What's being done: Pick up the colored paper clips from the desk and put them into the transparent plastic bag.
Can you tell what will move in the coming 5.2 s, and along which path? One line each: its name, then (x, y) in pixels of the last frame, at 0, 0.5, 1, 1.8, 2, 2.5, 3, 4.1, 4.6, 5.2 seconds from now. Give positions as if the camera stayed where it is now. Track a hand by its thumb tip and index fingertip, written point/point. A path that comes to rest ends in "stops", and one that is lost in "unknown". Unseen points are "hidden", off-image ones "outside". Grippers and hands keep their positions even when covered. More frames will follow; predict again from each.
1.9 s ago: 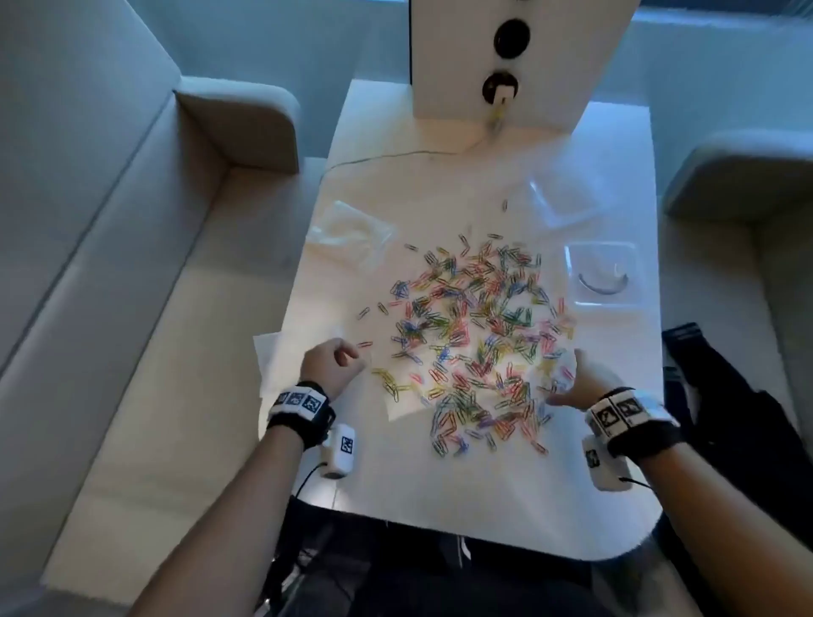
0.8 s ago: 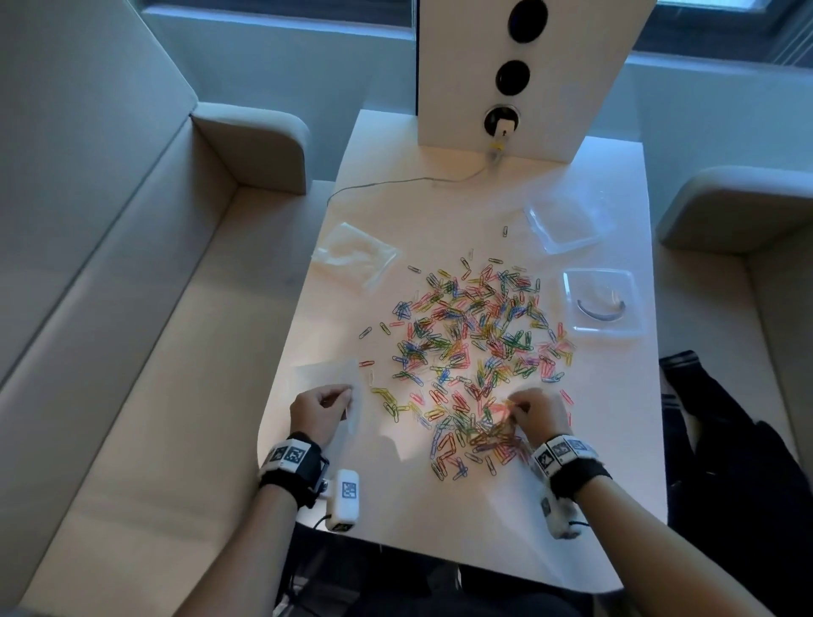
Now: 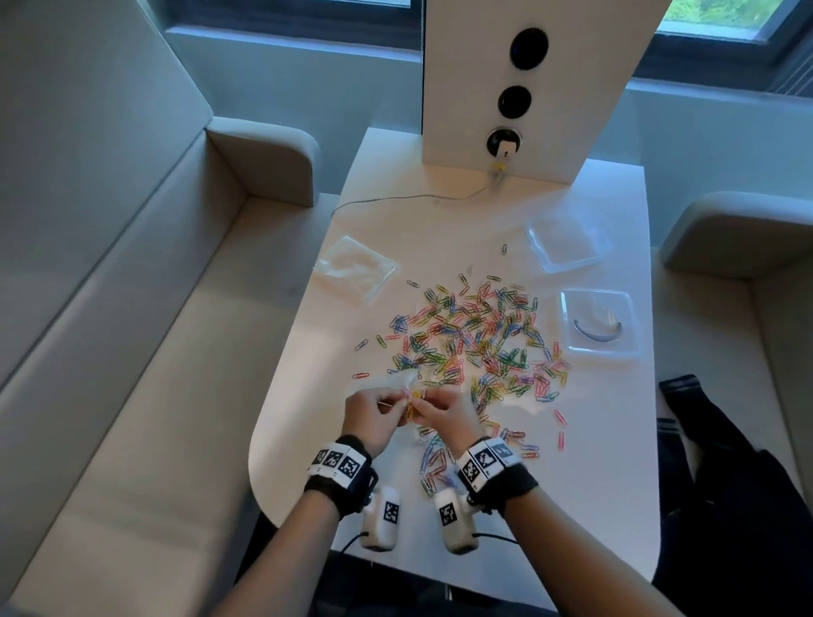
small transparent plastic bag: (395, 387) (398, 387) (333, 364) (325, 393) (344, 406) (388, 403) (401, 392) (412, 401) (372, 409) (405, 414)
left hand: (405, 403)/(409, 396) (415, 400)/(417, 403) (313, 360)/(318, 355) (343, 400)/(345, 396) (363, 421)/(366, 415) (411, 418)/(412, 416) (431, 406)/(432, 403) (414, 407)/(423, 395) (369, 407)/(375, 394) (409, 415)/(414, 403)
right hand: (412, 401)/(410, 402) (421, 402)/(414, 407) (401, 318)/(393, 312) (437, 458)/(416, 428) (457, 452)/(450, 444) (458, 391)/(461, 385) (439, 416)/(430, 401) (428, 414)/(427, 425) (445, 488)/(435, 441) (502, 409)/(496, 403)

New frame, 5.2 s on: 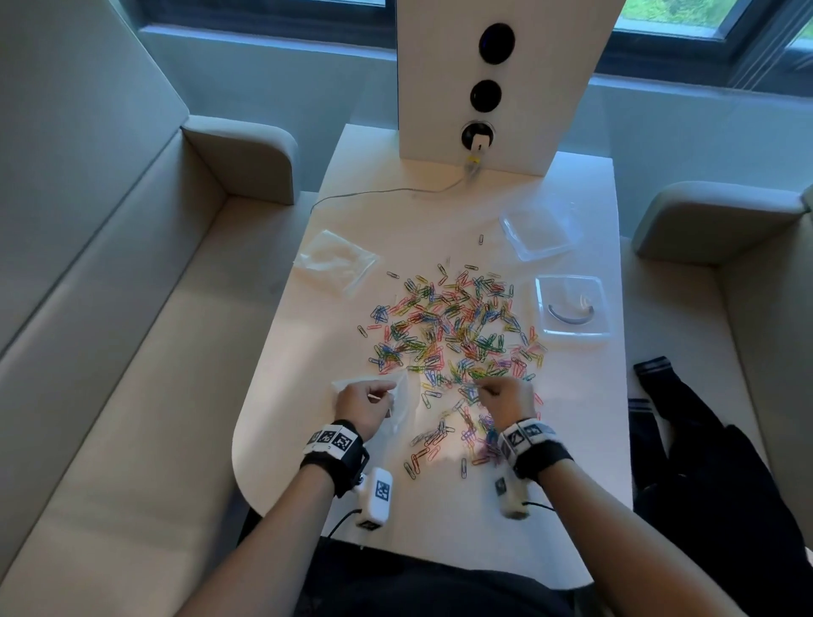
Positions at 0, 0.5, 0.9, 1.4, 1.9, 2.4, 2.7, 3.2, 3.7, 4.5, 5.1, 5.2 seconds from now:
small transparent plastic bag: (386, 398) (409, 382) (402, 392) (369, 390) (370, 408) (396, 404) (413, 384) (416, 402) (389, 402) (396, 404) (403, 412) (399, 411)
left hand: (390, 399)/(394, 388) (415, 392)/(419, 385) (407, 395)/(415, 380) (363, 390)/(366, 370) (371, 410)/(375, 394) (400, 403)/(400, 395) (418, 392)/(421, 386) (410, 396)/(414, 387) (382, 399)/(385, 387) (396, 401)/(398, 390) (406, 406)/(412, 397) (401, 403)/(407, 392)
right hand: (481, 391)/(475, 385) (428, 397)/(429, 392) (426, 399)/(420, 387) (435, 484)/(417, 441) (482, 440)/(461, 419) (475, 378)/(473, 368) (434, 392)/(429, 384) (428, 406)/(427, 394) (471, 479)/(522, 408) (490, 408)/(489, 400) (415, 410)/(415, 406) (405, 411)/(409, 412)

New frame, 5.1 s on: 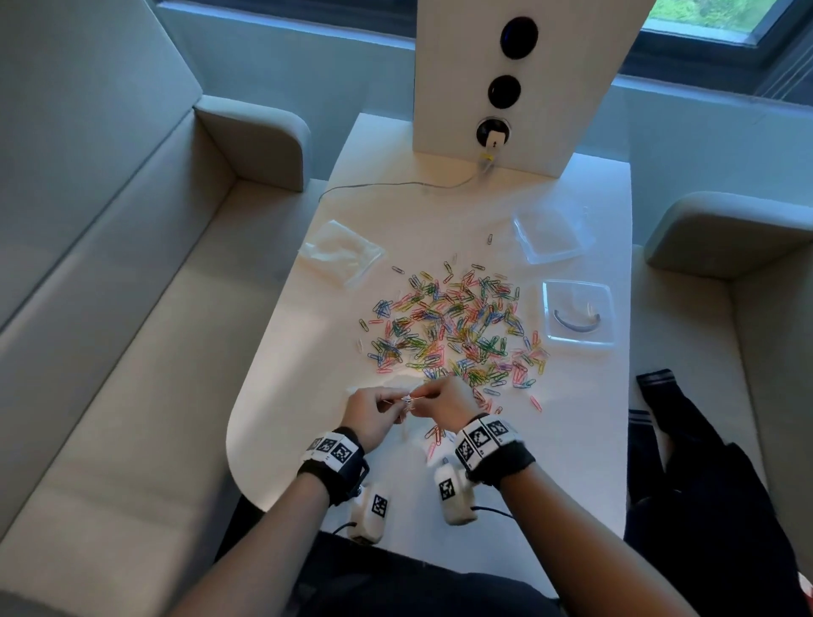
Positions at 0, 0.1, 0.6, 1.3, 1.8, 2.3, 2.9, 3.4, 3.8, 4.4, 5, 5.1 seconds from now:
small transparent plastic bag: (399, 410) (395, 409) (358, 399) (307, 374) (366, 381) (406, 391) (400, 391) (389, 394) (388, 400) (418, 403) (399, 397) (378, 398)
left hand: (402, 405)/(408, 395) (397, 401)/(404, 390) (352, 381)/(353, 375) (306, 353)/(312, 353) (362, 372)/(364, 367) (402, 381)/(408, 375) (392, 382)/(398, 374) (381, 385)/(386, 378) (381, 391)/(386, 383) (409, 397)/(416, 389) (384, 391)/(390, 382) (366, 385)/(370, 376)
right hand: (411, 409)/(411, 404) (401, 409)/(405, 410) (397, 353)/(383, 347) (402, 379)/(386, 352) (461, 354)/(462, 346) (417, 379)/(418, 368) (432, 394)/(441, 374) (433, 423)/(476, 369) (461, 392)/(463, 387) (436, 392)/(430, 385) (453, 372)/(439, 366) (432, 381)/(419, 366)

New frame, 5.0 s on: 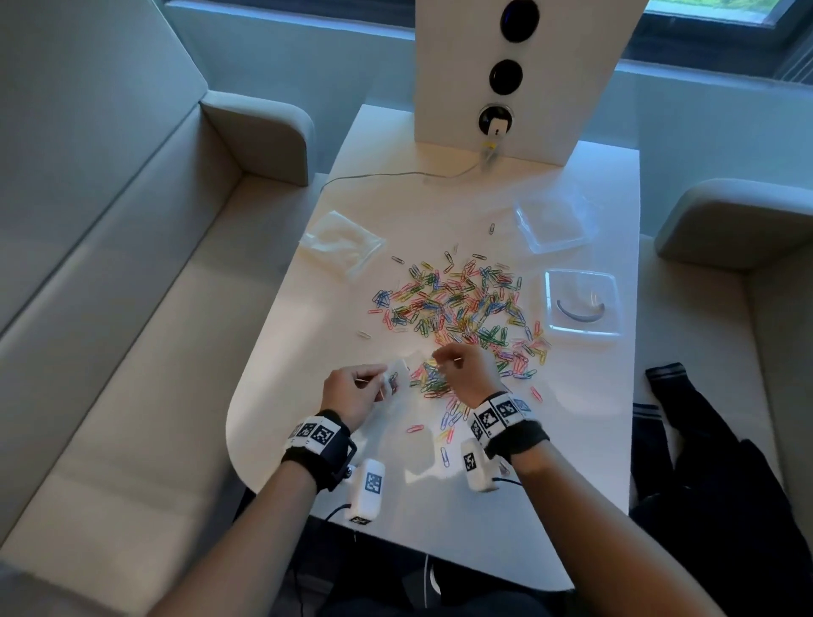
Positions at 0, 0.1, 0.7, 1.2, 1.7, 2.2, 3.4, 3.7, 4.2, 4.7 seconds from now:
small transparent plastic bag: (394, 385) (373, 386) (360, 387) (398, 384) (429, 381) (391, 383) (365, 374) (382, 375) (407, 378) (413, 383)
left hand: (379, 378)/(385, 370) (361, 373)/(365, 363) (350, 379)/(357, 369) (390, 374)/(397, 366) (429, 372)/(437, 363) (396, 362)/(402, 353) (357, 365)/(364, 354) (372, 367)/(379, 356) (398, 371)/(402, 361) (413, 361)/(421, 353)
right hand: (449, 360)/(435, 354) (429, 369)/(415, 354) (441, 405)/(433, 369) (487, 371)/(487, 362) (442, 370)/(439, 365) (408, 368)/(405, 365) (444, 405)/(437, 374) (469, 385)/(452, 384) (466, 348)/(459, 339) (425, 375)/(416, 367)

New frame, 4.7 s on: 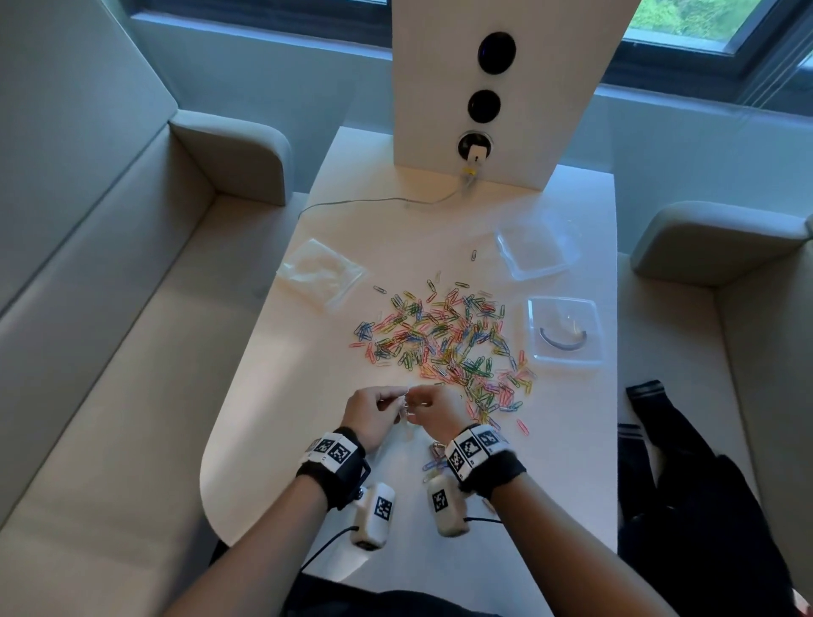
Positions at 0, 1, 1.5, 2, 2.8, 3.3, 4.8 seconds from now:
small transparent plastic bag: (399, 425) (389, 414) (395, 418) (382, 438) (321, 418) (363, 417) (379, 421)
left hand: (399, 402)/(406, 392) (377, 403)/(386, 392) (384, 409)/(389, 397) (387, 413)/(396, 403) (313, 399)/(329, 406) (358, 403)/(370, 411) (363, 411)/(376, 401)
right hand: (411, 415)/(402, 407) (440, 442)/(455, 418) (458, 417)/(458, 411) (395, 423)/(391, 430) (423, 429)/(428, 390) (447, 433)/(441, 418) (434, 448)/(469, 451)

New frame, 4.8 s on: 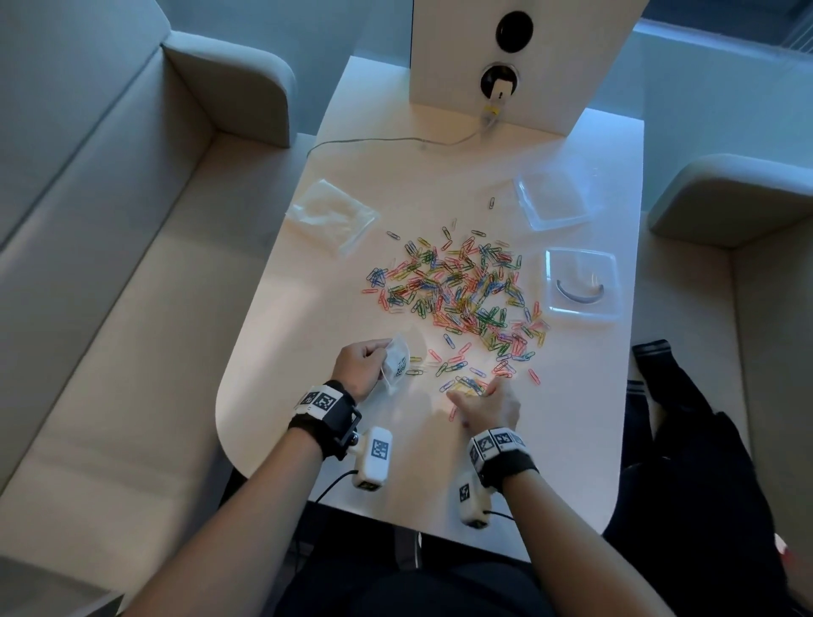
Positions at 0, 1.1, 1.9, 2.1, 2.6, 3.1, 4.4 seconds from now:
small transparent plastic bag: (394, 364) (393, 362) (389, 359) (374, 358) (381, 359) (405, 352) (427, 352)
left hand: (378, 354)/(391, 345) (380, 354)/(392, 344) (371, 348)/(384, 337) (358, 344)/(370, 332) (366, 348)/(379, 337) (390, 344)/(407, 334) (412, 339)/(425, 332)
right hand: (447, 392)/(481, 396) (457, 341)/(459, 337) (439, 340)/(422, 332) (418, 409)/(399, 380) (463, 369)/(453, 338) (482, 338)/(481, 332) (473, 445)/(544, 414)

